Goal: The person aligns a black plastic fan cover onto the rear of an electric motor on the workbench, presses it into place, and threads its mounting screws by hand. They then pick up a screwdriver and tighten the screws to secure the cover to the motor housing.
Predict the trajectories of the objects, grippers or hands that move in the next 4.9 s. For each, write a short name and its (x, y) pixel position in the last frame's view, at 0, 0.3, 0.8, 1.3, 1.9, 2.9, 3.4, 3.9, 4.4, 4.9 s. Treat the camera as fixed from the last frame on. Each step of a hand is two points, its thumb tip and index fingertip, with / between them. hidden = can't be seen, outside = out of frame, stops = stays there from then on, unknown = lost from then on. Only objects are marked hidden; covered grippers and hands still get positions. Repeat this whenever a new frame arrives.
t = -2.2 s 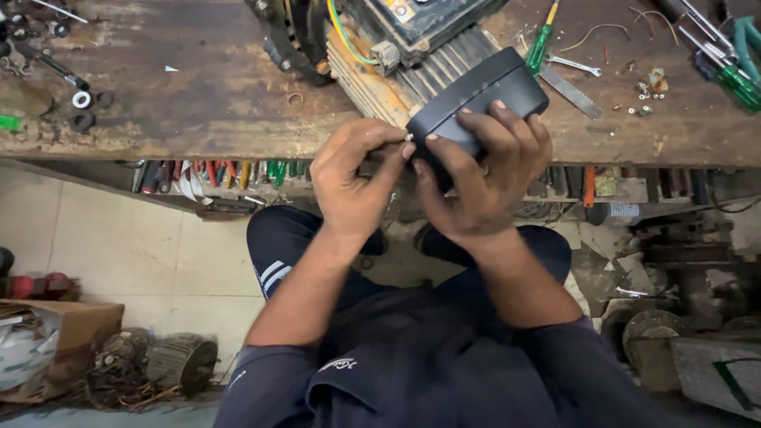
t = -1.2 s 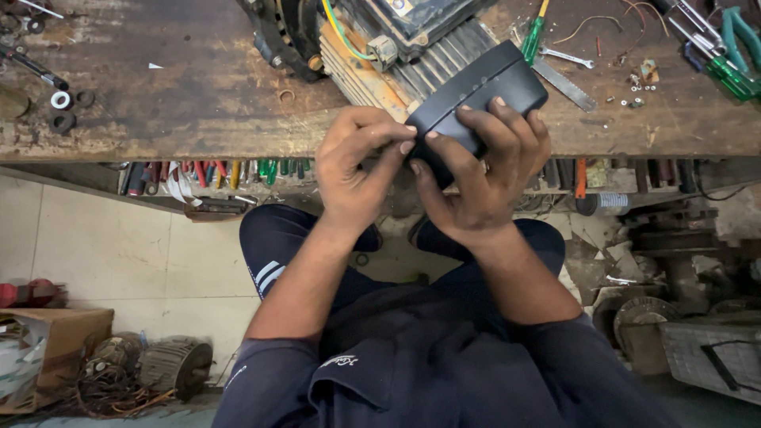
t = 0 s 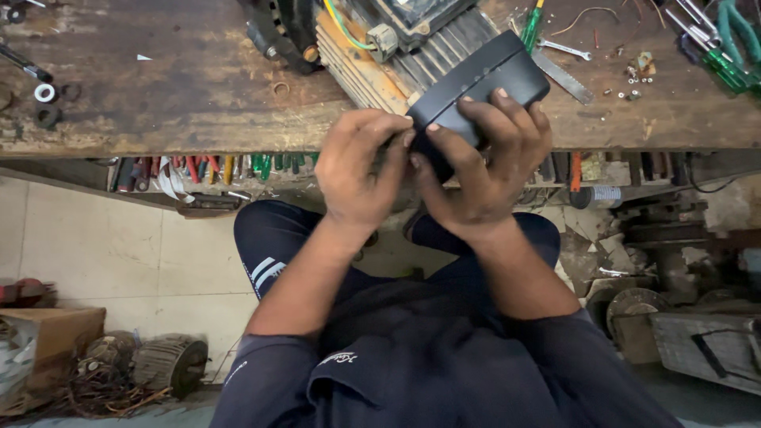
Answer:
black plastic fan cover: (478, 94) (474, 97) (476, 99) (476, 100) (476, 99) (475, 100) (476, 99) (471, 108) stops
right hand: (418, 153)/(435, 132) (415, 151)/(435, 127) (413, 156)/(434, 128) (415, 156)/(433, 129) (412, 157)/(434, 127) (415, 158)/(434, 128) (416, 160)/(435, 129) (413, 197)/(434, 166) outside outside

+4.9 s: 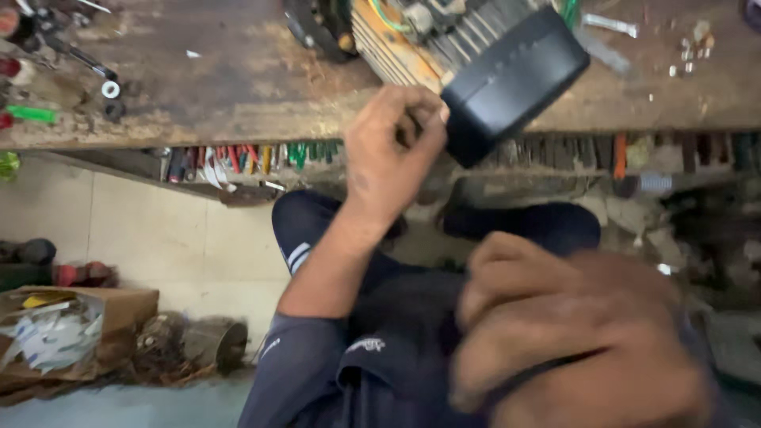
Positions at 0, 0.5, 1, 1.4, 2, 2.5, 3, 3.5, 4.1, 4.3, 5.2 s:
black plastic fan cover: (514, 83) (514, 83) (511, 84) (511, 82) (509, 82) (509, 83) (509, 82) (505, 85) (488, 92) (488, 92) (490, 97)
left hand: (441, 114)/(431, 104) (440, 117)/(435, 105) (438, 116)/(436, 103) (441, 113)/(432, 107) (439, 109)/(430, 99) (443, 114)/(435, 107) (434, 121)/(434, 104) (421, 120)/(430, 96) (349, 136)/(300, 92) (384, 147)/(344, 96) (452, 181)/(386, 123)
right hand: (539, 427)/(509, 401) (503, 132)/(527, 114) (484, 137)/(517, 101) (479, 141)/(517, 103) (480, 141)/(515, 102) (480, 144)/(516, 104) (480, 144)/(517, 103) (477, 142)/(516, 101) (629, 53)/(651, 49) (569, 51)/(591, 37) (624, 36)/(635, 32)

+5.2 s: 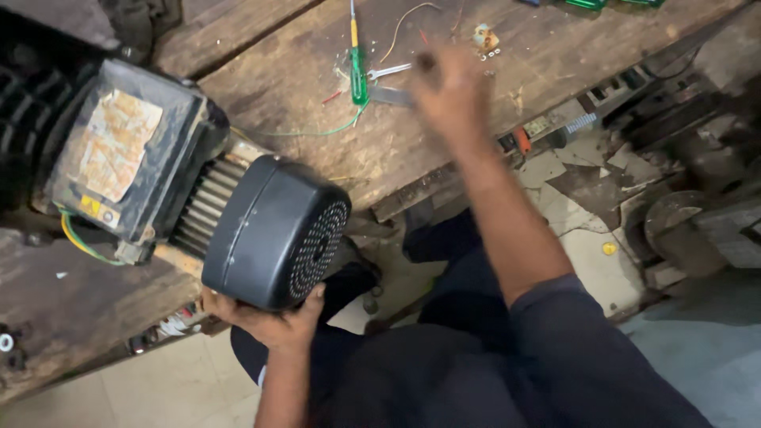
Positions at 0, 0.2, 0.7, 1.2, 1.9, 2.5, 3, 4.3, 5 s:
small silver screw: hidden hidden hidden hidden (314, 265) (321, 241) (304, 238) (300, 246) (296, 253)
left hand: (322, 288)/(220, 281) (325, 288)/(225, 280) (333, 275)/(223, 268) (318, 284)/(234, 270) (321, 251)/(323, 240) (317, 245)/(319, 235) (307, 241)/(295, 237) (298, 253)/(306, 252) (300, 260)/(296, 258)
right hand: (412, 72)/(420, 64) (460, 38)/(466, 23) (474, 13)/outside (488, 131)/(487, 118) (308, 285)/(294, 288) (320, 256)/(317, 264) (332, 272)/(339, 270) (334, 286)/(334, 284) (335, 291)/(333, 286)

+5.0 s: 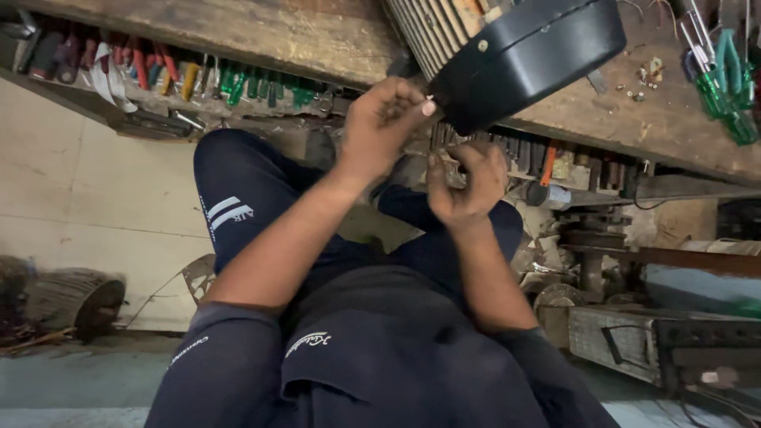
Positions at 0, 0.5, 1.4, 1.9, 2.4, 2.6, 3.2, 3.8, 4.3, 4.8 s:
left hand: (430, 106)/(423, 102) (424, 106)/(421, 97) (424, 101)/(422, 102) (421, 105)/(415, 101) stops
right hand: (436, 156)/(453, 148) (430, 155)/(446, 146) (432, 152)/(447, 142) (445, 132)/(472, 136) (445, 130)/(471, 139) (444, 130)/(472, 141) stops

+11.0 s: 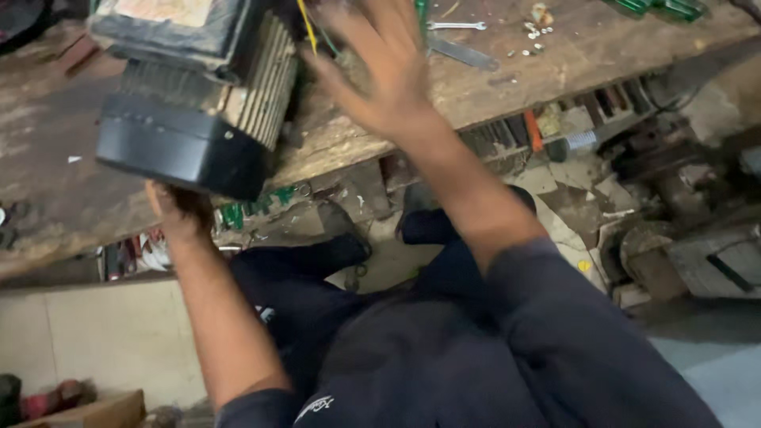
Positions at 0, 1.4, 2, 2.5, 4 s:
black plastic fan cover: (181, 149) (209, 169) (221, 169) (220, 170) (215, 166)
left hand: (156, 184)/(160, 146) (193, 205)/(247, 157) (211, 201)/(254, 155) (215, 206)/(259, 156) (218, 201)/(269, 163)

